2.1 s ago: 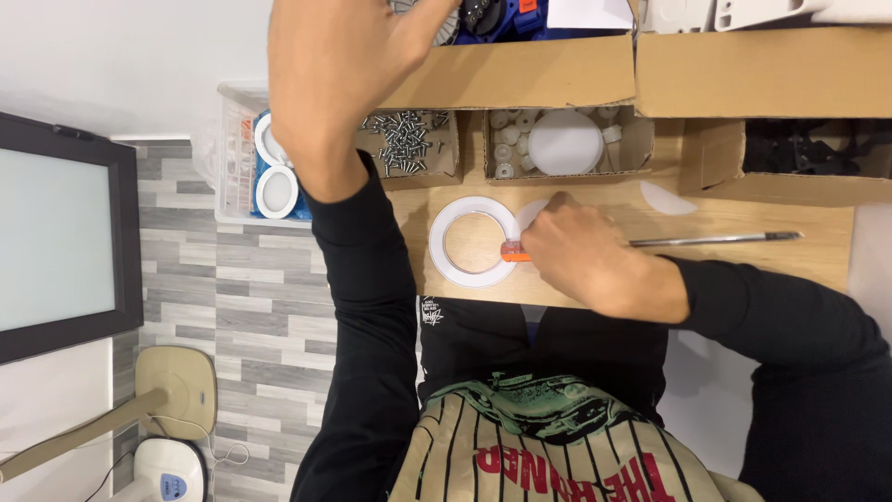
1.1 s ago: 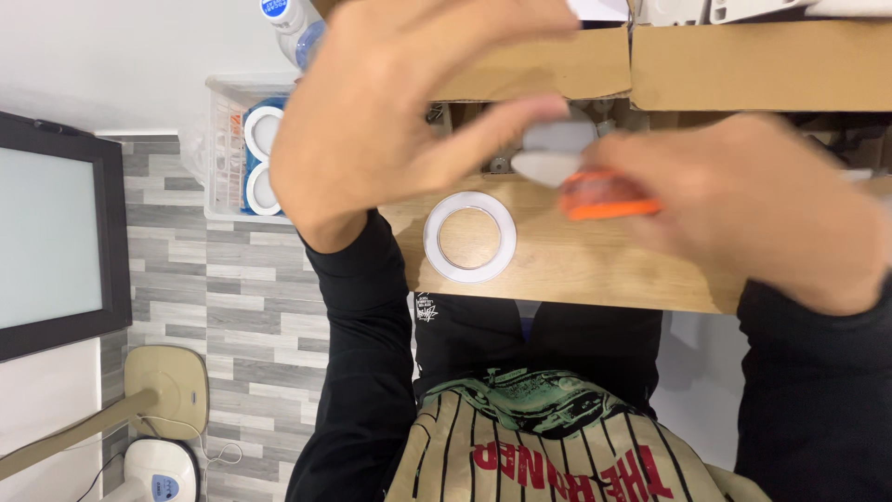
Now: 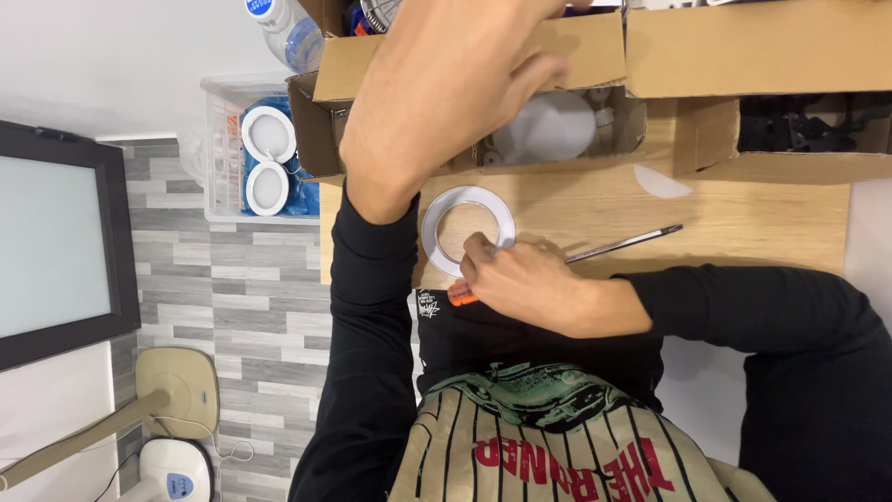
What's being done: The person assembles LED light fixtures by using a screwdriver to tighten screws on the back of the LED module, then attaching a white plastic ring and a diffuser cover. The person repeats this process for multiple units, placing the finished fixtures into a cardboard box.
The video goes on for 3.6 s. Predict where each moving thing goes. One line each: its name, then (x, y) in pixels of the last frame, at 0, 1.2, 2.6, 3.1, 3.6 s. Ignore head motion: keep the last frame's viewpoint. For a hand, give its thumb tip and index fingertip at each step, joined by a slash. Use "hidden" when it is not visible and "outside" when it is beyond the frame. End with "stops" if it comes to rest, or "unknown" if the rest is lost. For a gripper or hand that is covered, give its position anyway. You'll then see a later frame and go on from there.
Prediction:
orange-handled screwdriver: (571, 259) (874, 47) outside (788, 284) (793, 300)
white plastic ring: (467, 230) (597, 53) outside hidden hidden
left hand: (552, 56)/(543, 30) (557, 54)/outside outside outside outside
right hand: (490, 267)/(488, 260) (677, 68)/(705, 22) outside (631, 218)/(676, 168) (617, 248)/(676, 182)

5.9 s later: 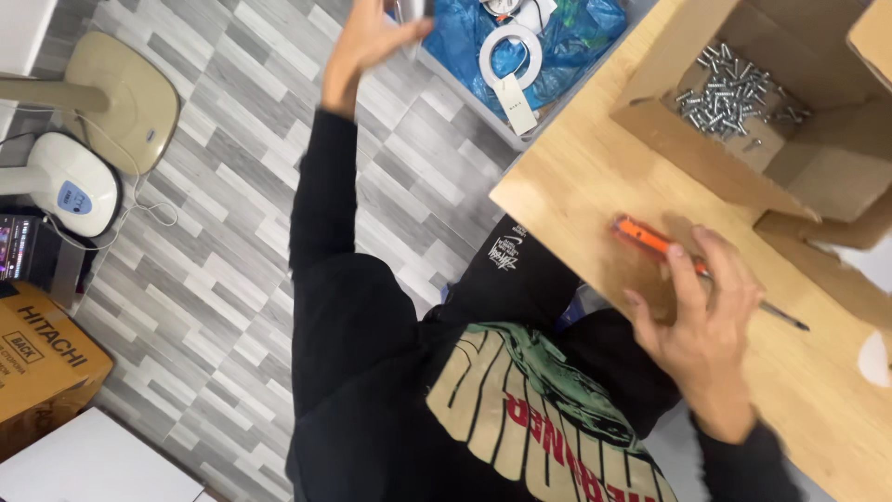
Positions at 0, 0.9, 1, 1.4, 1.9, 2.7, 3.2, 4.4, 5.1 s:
orange-handled screwdriver: (704, 271) (727, 298) (727, 298) (727, 298) (727, 298) (727, 298) (727, 298) (719, 274) (869, 427)
white-rimmed round light cover: (410, 8) (715, 425) (744, 421) (821, 447) (862, 422) (775, 344) (765, 364) (791, 393) (791, 393)
gray round LED module: hidden (781, 478) (820, 475) outside outside outside outside (536, 262) (646, 285)
left hand: (435, 24)/outside outside/(799, 476) outside/(823, 465) outside (839, 455)/outside (744, 305)/(825, 268) (750, 331)/(775, 290) (559, 308)/(502, 216) (643, 334)/(651, 237)
right hand: (631, 287)/(677, 249) (667, 468)/(747, 376) (703, 480)/(777, 391) outside outside outside outside (669, 268)/(665, 227) outside

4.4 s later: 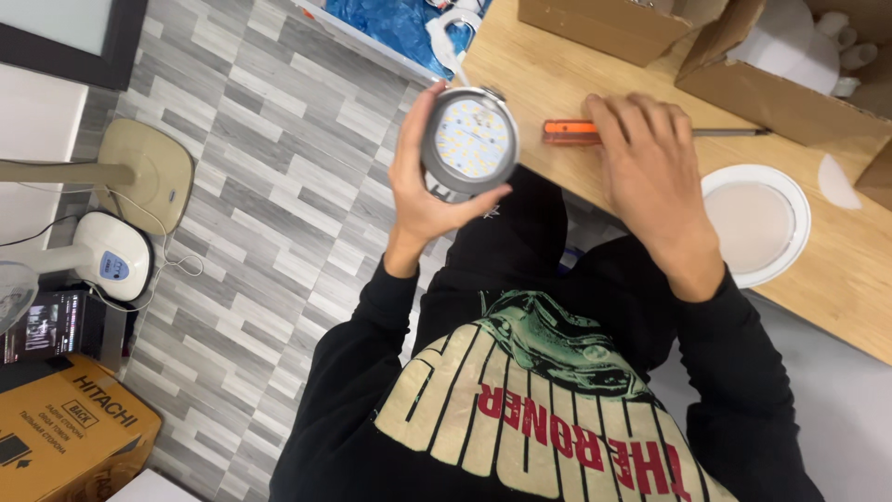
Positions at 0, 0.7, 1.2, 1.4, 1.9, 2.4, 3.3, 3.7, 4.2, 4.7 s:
orange-handled screwdriver: (652, 132) (827, 230) (842, 206) (828, 200) (814, 194) (780, 189) (806, 203) (808, 236) (777, 254) (775, 252)
gray round LED module: (471, 139) (585, 154) (646, 184) (649, 188) (650, 188) stops
left hand: (508, 187)/(426, 96) (599, 206)/(573, 104) (657, 230)/(640, 139) (663, 233)/(645, 142) (665, 234)/(648, 143) stops
right hand: (608, 142)/(592, 102) outside (888, 223)/outside (865, 209)/(872, 196) (839, 192)/(846, 192) (723, 171)/(790, 180) (829, 194)/(818, 217) (849, 230)/(826, 249) (807, 248)/(772, 247) (796, 258)/(774, 224)

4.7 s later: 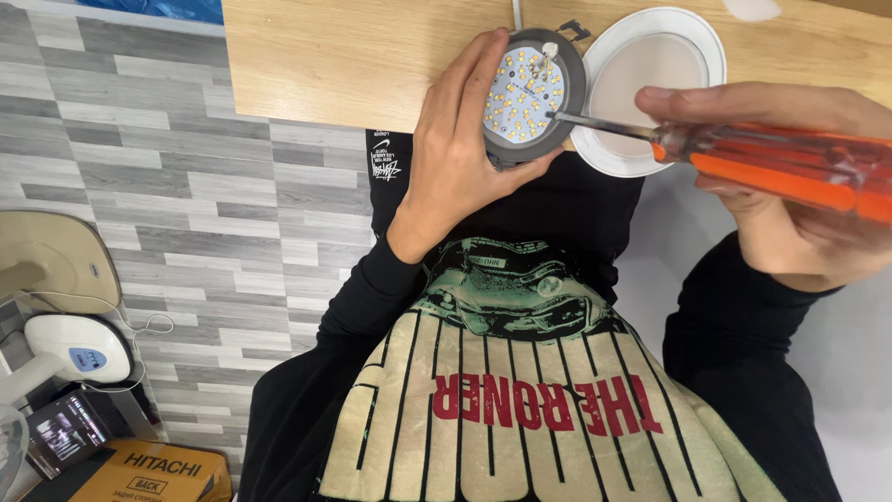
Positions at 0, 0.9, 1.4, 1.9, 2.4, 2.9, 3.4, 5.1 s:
orange-handled screwdriver: (676, 142) (682, 135) (664, 133) (651, 133) (642, 144) (616, 163) (644, 128) (776, 81)
gray round LED module: (530, 95) (532, 93) (532, 94) (532, 93) (532, 94) (535, 93) (532, 93) (507, 108)
left hand: (567, 138)/(499, 42) (570, 139)/(501, 37) (571, 137)/(501, 38) (570, 136)/(501, 38) (573, 140)/(502, 39) (568, 145)/(503, 40) (570, 139)/(503, 40) (536, 168)/(466, 38)
right hand: (701, 148)/(668, 102) (700, 159)/(681, 99) (688, 159)/(691, 145) (683, 139)/(670, 122) (647, 173)/(662, 125) (657, 230)/(624, 141) (664, 167)/(684, 86) (882, 2)/(771, 60)

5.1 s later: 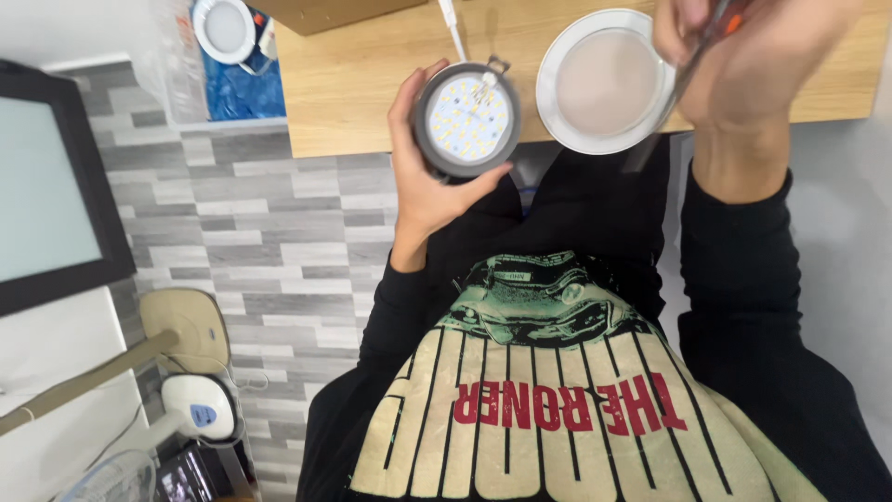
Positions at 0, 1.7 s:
orange-handled screwdriver: (704, 49) outside
gray round LED module: (468, 120) outside
left hand: (507, 166)/(424, 74) outside
right hand: outside/(696, 34) outside

